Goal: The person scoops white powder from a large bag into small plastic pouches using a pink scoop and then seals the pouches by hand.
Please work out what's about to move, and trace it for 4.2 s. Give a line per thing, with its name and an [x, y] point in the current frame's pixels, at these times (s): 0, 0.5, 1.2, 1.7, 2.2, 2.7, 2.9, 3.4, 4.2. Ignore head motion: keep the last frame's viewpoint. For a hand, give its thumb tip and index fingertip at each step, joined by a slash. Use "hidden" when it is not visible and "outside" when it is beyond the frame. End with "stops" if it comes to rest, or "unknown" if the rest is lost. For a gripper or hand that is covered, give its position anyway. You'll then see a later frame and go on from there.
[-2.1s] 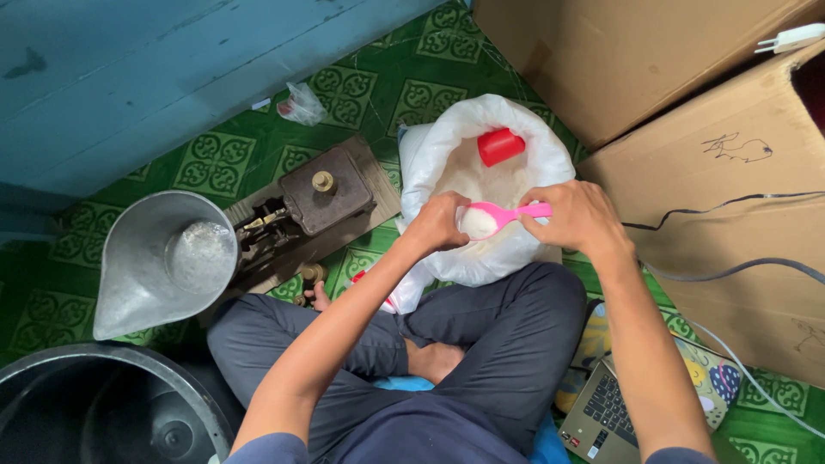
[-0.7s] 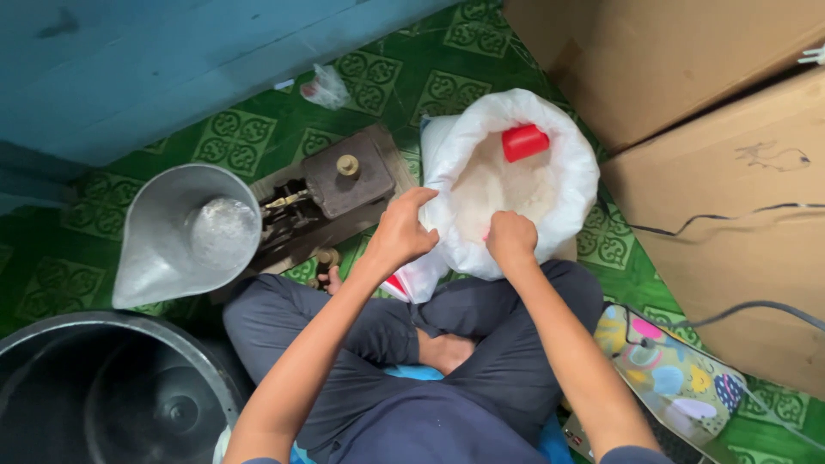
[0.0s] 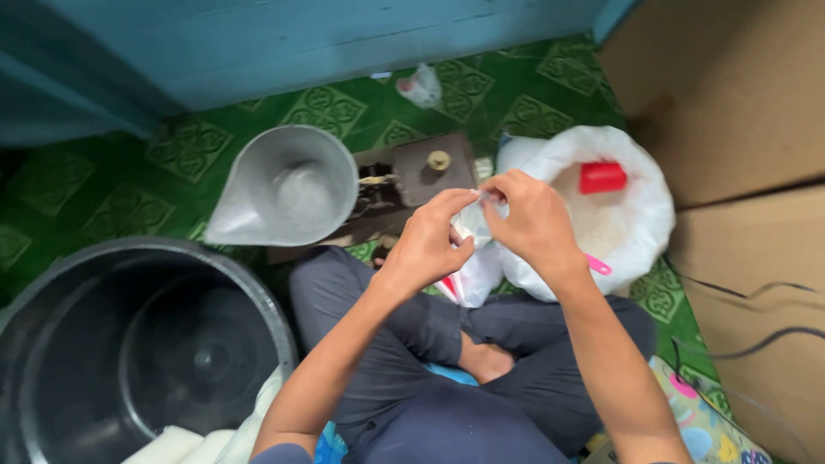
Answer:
pink plastic scoop: [594, 263] [594, 263] [594, 263] [594, 263] [594, 263] [594, 263] [594, 263] [594, 263] [570, 257]
small clear pouch of white powder: [470, 223] [361, 194] [294, 159] [335, 181] [345, 185] [348, 180] [347, 179] [355, 175] [333, 183]
left hand: [469, 242]/[478, 198] [357, 209]/[355, 223] [263, 163]/[282, 138] [304, 178]/[316, 174] [316, 184]/[332, 170] [334, 200]/[335, 176] [343, 190]/[333, 192] [346, 185]/[332, 178] [390, 286]/[384, 284]
right hand: [485, 205]/[488, 196] [376, 169]/[368, 165] [302, 146]/[297, 139] [352, 173]/[345, 165] [352, 164]/[347, 164] [359, 162]/[358, 155] [363, 164]/[364, 160] [392, 163]/[390, 159] [582, 240]/[596, 240]

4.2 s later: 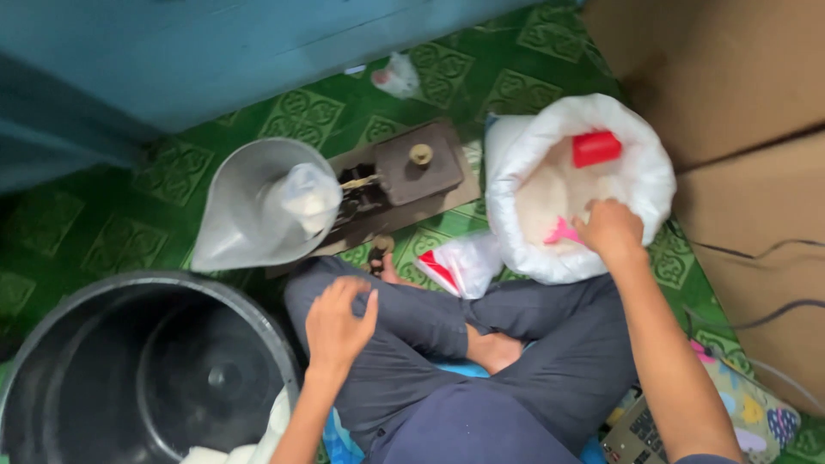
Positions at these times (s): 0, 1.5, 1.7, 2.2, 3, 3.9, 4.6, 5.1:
pink plastic scoop: [565, 232] [559, 212] [570, 219] [564, 223] [583, 217] [518, 198] [305, 194] [267, 190]
left hand: [376, 294]/[370, 293] [377, 327]/[368, 352] [375, 328]/[366, 353] [374, 329]/[365, 353] [373, 328]/[365, 352] [372, 327]/[364, 350] [365, 329]/[357, 354] [367, 328]/[358, 352]
right hand: [573, 215]/[588, 212] [565, 236]/[556, 232] [584, 246]/[577, 237] [587, 246]/[573, 247] [591, 246]/[592, 237] [549, 228]/[557, 216] [366, 199]/[364, 181] [328, 187]/[333, 172]

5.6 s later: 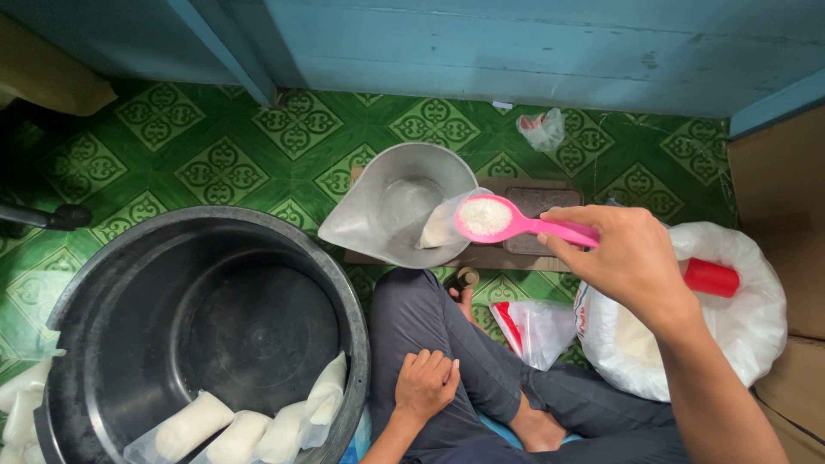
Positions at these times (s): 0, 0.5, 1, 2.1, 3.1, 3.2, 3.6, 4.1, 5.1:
pink plastic scoop: [518, 224] [500, 225] [497, 225] [508, 225] [723, 359] [706, 368] [659, 343] [664, 336] [689, 353]
right hand: [547, 239]/[547, 219] [519, 232]/[520, 219] [510, 232]/[515, 216] [538, 234]/[532, 222] [730, 397]/[735, 383] [709, 403]/[711, 385] [651, 366]/[656, 353] [662, 360]/[661, 340] [697, 385]/[694, 374]

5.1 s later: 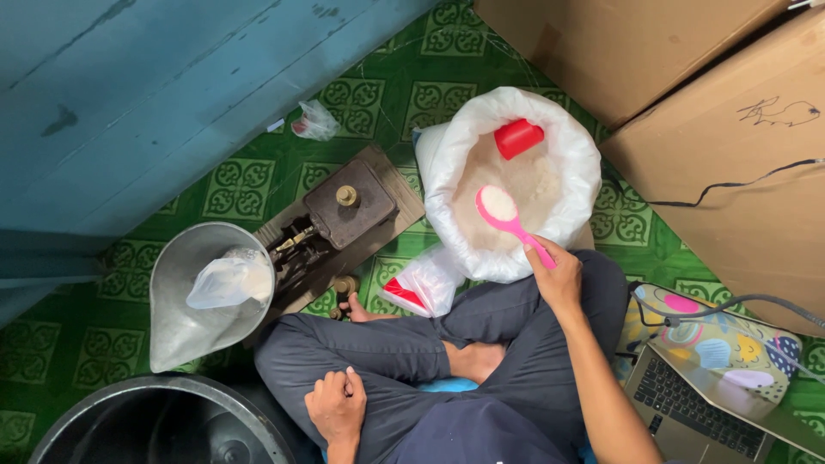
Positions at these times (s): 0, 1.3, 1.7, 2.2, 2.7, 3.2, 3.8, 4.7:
pink plastic scoop: [512, 224] [357, 248] [216, 330] [148, 356] [113, 357] [105, 350] [142, 336] [98, 359]
left hand: [347, 371]/[346, 397] [340, 378]/[337, 405] [281, 361]/[278, 356] [213, 313]/[207, 303] [218, 316]/[213, 310] [214, 314]/[219, 314] [220, 311]/[220, 314] [183, 307]/[183, 311]
right hand: [529, 247]/[529, 236] [422, 249]/[418, 224] [312, 298]/[307, 275] [247, 306]/[258, 283] [217, 300]/[230, 274] [211, 290]/[219, 270] [244, 295]/[232, 281] [232, 301]/[215, 290]

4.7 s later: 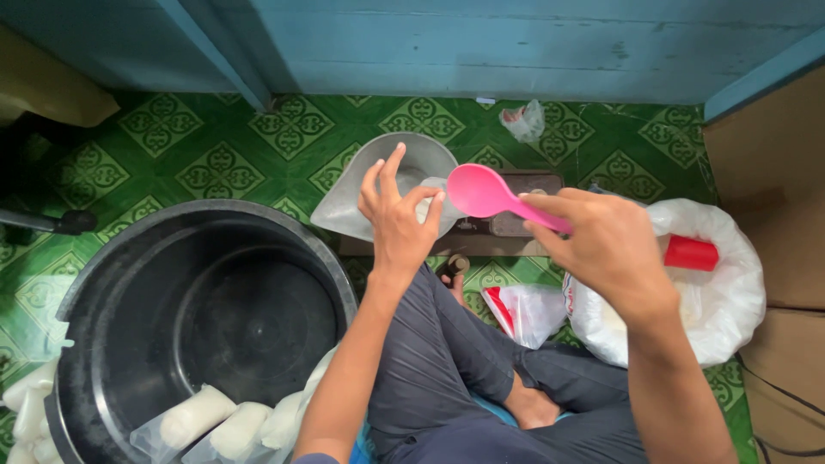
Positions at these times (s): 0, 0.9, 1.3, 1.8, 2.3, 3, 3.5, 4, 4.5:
pink plastic scoop: [505, 201] [740, 301] [704, 349] [655, 311] [658, 313] [628, 327] stops
small clear pouch of white powder: [434, 204] [440, 211] [435, 204] [435, 204] [435, 204] [436, 208] [441, 215] [501, 276] [513, 264]
left hand: [439, 196]/[435, 198] [454, 201]/[445, 215] [475, 196]/[461, 195] [478, 343]/[466, 312] [447, 361]/[414, 315] [454, 361]/[419, 313] [449, 347]/[413, 312] [498, 312]/[433, 237] [504, 315]/[488, 270]
right hand: [533, 225]/[525, 207] [731, 332]/[745, 316] [688, 371]/[685, 353] [632, 323]/[628, 314] [644, 332]/[634, 332] [458, 198]/[458, 173] [446, 186]/[441, 183] [530, 243]/[525, 241] [564, 237]/[558, 239]

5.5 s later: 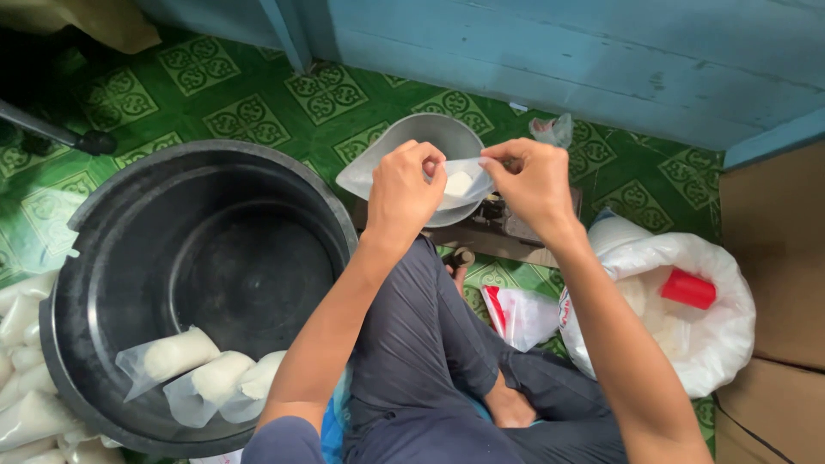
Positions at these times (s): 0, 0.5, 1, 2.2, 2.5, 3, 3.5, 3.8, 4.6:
pink plastic scoop: [624, 326] [624, 326] [624, 326] [624, 326] [624, 326] [629, 337] [690, 348] [702, 339] [669, 339]
small clear pouch of white powder: [463, 182] [472, 197] [473, 191] [468, 186] stops
left hand: [436, 167]/[441, 168] [449, 185]/[451, 189] [459, 186]/[456, 183] [444, 259]/[442, 244] [437, 348]/[430, 312] stops
right hand: [489, 163]/[483, 152] [490, 182]/[486, 174] [481, 188]/[487, 171] [526, 213]/[524, 185] [604, 267]/[608, 246] [623, 352]/[616, 351] [675, 389]/[662, 377] [672, 361]/[673, 354] [667, 372]/[655, 351]

